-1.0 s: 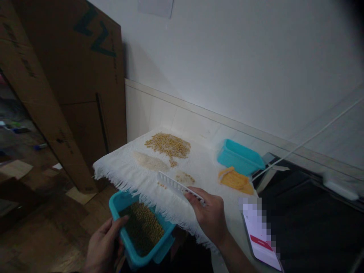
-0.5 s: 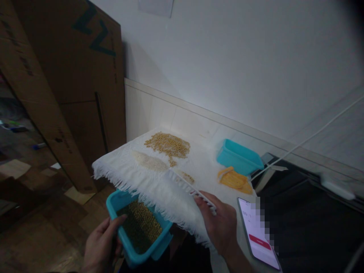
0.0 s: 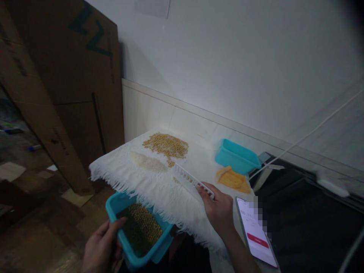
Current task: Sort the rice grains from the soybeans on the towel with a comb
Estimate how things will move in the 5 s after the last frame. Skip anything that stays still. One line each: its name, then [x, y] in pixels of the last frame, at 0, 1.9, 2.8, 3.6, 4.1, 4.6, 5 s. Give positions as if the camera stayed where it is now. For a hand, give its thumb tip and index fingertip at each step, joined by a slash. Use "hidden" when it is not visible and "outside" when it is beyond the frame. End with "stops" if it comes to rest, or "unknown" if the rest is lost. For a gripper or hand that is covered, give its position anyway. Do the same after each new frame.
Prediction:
white slotted plastic comb: [192, 184] [188, 188] [187, 189] [183, 205] [210, 186] [214, 191] [220, 197]
teal plastic tub with beans: [140, 229] [142, 230] [145, 231] [145, 232] [149, 231] [153, 234] [155, 235]
left hand: [127, 217]/[122, 231] [129, 219]/[125, 231] [131, 219]/[126, 234] [132, 220]/[127, 236] [134, 221]/[129, 236] [138, 224]/[135, 236] [142, 224]/[138, 238]
right hand: [201, 188]/[197, 185] [198, 190]/[194, 188] [196, 192]/[192, 191] [196, 205]/[190, 203] [220, 187]/[218, 185] [225, 192]/[222, 189] [230, 199]/[227, 197]

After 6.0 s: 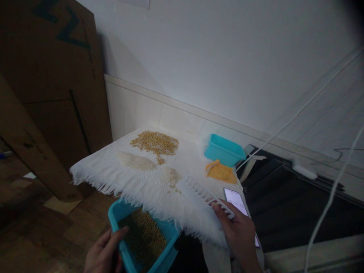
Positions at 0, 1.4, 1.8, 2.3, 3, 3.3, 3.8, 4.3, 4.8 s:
white slotted plastic comb: [205, 202] [198, 201] [194, 209] [199, 190] [194, 186] [194, 188] [192, 189] [192, 193] [186, 210]
small pile of mixed rice and soybeans: [172, 179] [171, 177] [171, 177] [170, 177] [166, 177] stops
right hand: [215, 205]/[212, 203] [209, 204]/[205, 203] [202, 216]/[197, 211] [207, 192]/[205, 190] [203, 188]/[200, 187] [203, 189]/[201, 188] [201, 192]/[198, 190] [202, 195]/[198, 193] [194, 216]/[189, 212]

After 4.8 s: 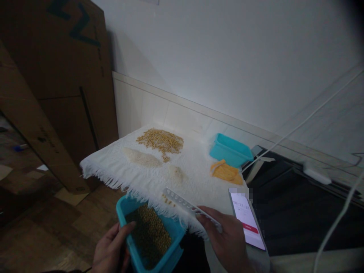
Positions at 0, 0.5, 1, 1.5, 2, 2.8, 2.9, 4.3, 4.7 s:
white slotted plastic comb: [192, 209] [201, 181] [193, 173] [190, 174] [190, 182] [198, 191] [197, 192] [191, 185] [189, 188]
small pile of mixed rice and soybeans: [176, 175] [175, 174] [175, 176] [173, 179] [170, 180] [171, 177] [170, 176] [170, 180] [167, 181]
right hand: [200, 215]/[195, 210] [210, 188]/[208, 184] [201, 176]/[198, 173] [199, 177]/[197, 175] [201, 183]/[198, 181] [209, 193]/[205, 191] [208, 196]/[204, 193] [201, 187]/[198, 186] [199, 189]/[195, 188]

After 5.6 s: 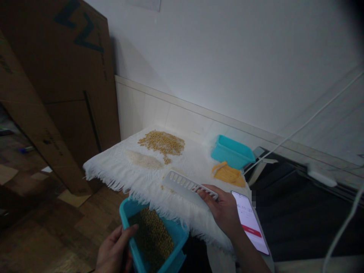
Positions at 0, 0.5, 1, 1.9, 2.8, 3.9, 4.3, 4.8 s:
white slotted plastic comb: [190, 190] [187, 191] [185, 194] [215, 211] [206, 225] [185, 198] [179, 196] [196, 187]
small pile of mixed rice and soybeans: [168, 180] [174, 174] [174, 174] [174, 174] [174, 174] [160, 179] [163, 176] [167, 174]
right hand: [201, 191]/[196, 190] [197, 190]/[193, 190] [197, 194]/[192, 193] [227, 214]/[223, 211] [217, 230]/[212, 224] [195, 199]/[192, 196] [189, 189]/[187, 195] [205, 183]/[204, 186]

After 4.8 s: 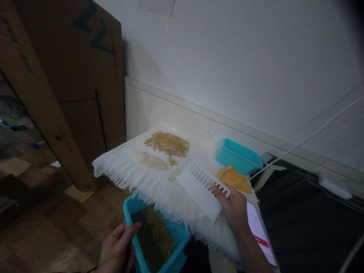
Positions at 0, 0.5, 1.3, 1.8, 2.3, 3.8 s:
white slotted plastic comb: [204, 190] [198, 193] [203, 188] [194, 186] [189, 188] [181, 184]
teal plastic tub with beans: [155, 234] [155, 233] [154, 232] [150, 229] [149, 229] [146, 226]
left hand: [142, 221]/[139, 232] [140, 221]/[138, 235] [139, 220]/[137, 232] [135, 218]/[132, 231] [135, 217]/[132, 230] [132, 216]/[128, 227]
right hand: [213, 186]/[211, 189] [211, 189]/[209, 194] [214, 184]/[212, 187] [204, 184]/[202, 187] [198, 186]/[196, 189] [192, 178]/[191, 183]

